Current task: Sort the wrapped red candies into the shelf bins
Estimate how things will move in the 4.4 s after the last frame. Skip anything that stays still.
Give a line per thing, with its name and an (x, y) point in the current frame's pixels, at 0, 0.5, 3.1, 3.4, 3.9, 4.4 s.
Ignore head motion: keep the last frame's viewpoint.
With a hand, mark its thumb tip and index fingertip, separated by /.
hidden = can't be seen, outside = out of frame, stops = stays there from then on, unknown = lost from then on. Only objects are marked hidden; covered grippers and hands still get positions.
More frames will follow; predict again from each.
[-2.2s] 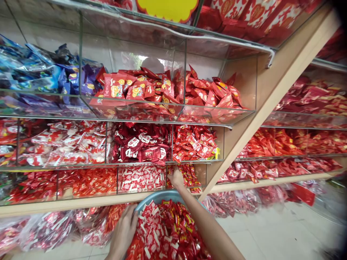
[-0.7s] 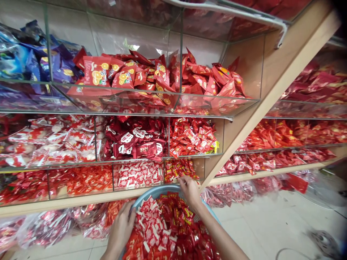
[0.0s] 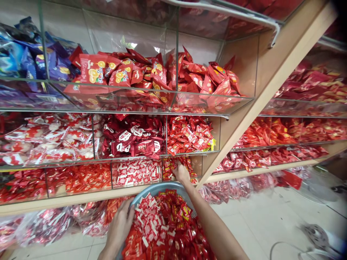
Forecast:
red and yellow wrapped candy: hidden hidden hidden (187, 187) (180, 221) (164, 193)
left hand: (133, 205)/(135, 199) (139, 201)/(141, 195) (177, 164)/(176, 164) (184, 187)/(186, 188) (170, 233)/(176, 217) (135, 223)/(139, 210)
right hand: (174, 170)/(176, 163) (181, 168)/(182, 170) (222, 227)/(220, 225) (224, 228)/(225, 220) (181, 224)/(179, 219) (164, 193)/(163, 190)

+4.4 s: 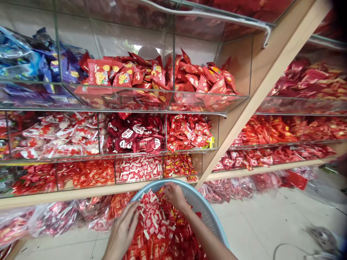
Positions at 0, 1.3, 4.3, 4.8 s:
left hand: (137, 216)/(141, 203) (132, 211)/(134, 202) unknown
right hand: (165, 189)/(164, 187) (170, 169)/(169, 164) (191, 167)/(188, 161) (191, 163)/(187, 156)

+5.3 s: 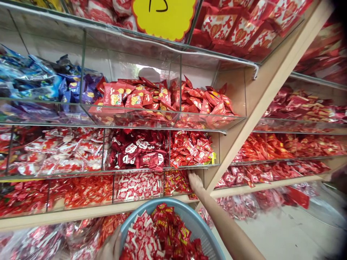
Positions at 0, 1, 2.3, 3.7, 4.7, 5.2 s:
red and yellow wrapped candy: hidden hidden hidden hidden (168, 240) (178, 249)
left hand: (118, 235)/(120, 227) (169, 236)/(167, 232) (131, 221)/(130, 212) (132, 223)/(133, 214) (172, 242)/(172, 243) (179, 250)/(179, 248)
right hand: (193, 177)/(188, 175) (179, 233)/(177, 227) (189, 226)/(187, 221) (187, 180)/(189, 178) (173, 255)/(168, 239) (183, 251)/outside

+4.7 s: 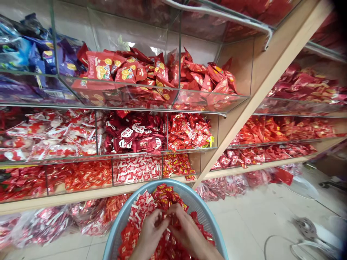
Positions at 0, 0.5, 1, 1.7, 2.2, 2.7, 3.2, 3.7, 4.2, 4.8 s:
red and gold wrapped candy: (190, 178) (190, 178) (190, 178) (190, 178) (190, 178) (190, 178) (190, 178) (188, 178) (198, 177) (180, 194)
red and yellow wrapped candy: (166, 214) (175, 221) (178, 219) hidden hidden hidden hidden hidden hidden hidden
left hand: (170, 216)/(169, 216) (176, 222)/(176, 220) (174, 223)/(175, 211) (121, 200)/(120, 194) (124, 202)/(124, 196) (125, 203)/(125, 197) (125, 204)/(125, 197) (126, 204)/(126, 197) (128, 201)/(128, 193) (170, 188)/(169, 186)
right hand: (171, 226)/(166, 214) (180, 223)/(180, 230) (178, 221)/(178, 223) (181, 193)/(179, 194) unknown

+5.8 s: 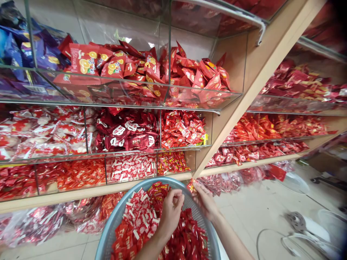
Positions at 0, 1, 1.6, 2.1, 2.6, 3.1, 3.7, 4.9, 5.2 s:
red and gold wrapped candy: (191, 187) (186, 176) stops
red and yellow wrapped candy: hidden hidden hidden hidden (183, 169) (181, 172) (179, 194) hidden hidden
left hand: (184, 195)/(184, 194) (143, 205)/(143, 199) (119, 210)/(119, 201) stops
right hand: (193, 185)/(193, 187) (189, 175)/(192, 181) (186, 166)/(182, 167) (189, 171)/(185, 171) (186, 177)/(182, 172) (180, 177)/(180, 175) (184, 200)/(179, 201) (178, 164)/(181, 160) (181, 162)/(181, 162)

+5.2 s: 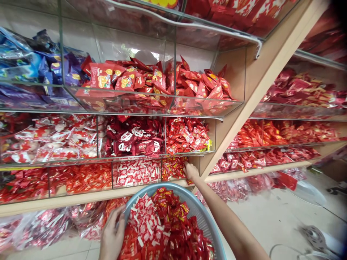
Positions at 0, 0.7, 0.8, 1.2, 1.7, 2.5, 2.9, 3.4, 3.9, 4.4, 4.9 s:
red and yellow wrapped candy: (185, 165) (180, 193) (178, 196) hidden hidden hidden hidden hidden hidden hidden hidden
red and yellow wrapped candy: hidden hidden hidden hidden hidden hidden hidden (180, 167) (185, 170) (182, 191) hidden
right hand: (186, 168)/(185, 167) (182, 194)/(183, 187) (179, 199)/(181, 196) (179, 192)/(181, 196) (183, 173)/(183, 170) (183, 195)/(181, 194) (182, 190)/(181, 188) (179, 168)/(184, 164) (188, 169)/(187, 169) (183, 193)/(182, 186) (172, 215)/(169, 212)

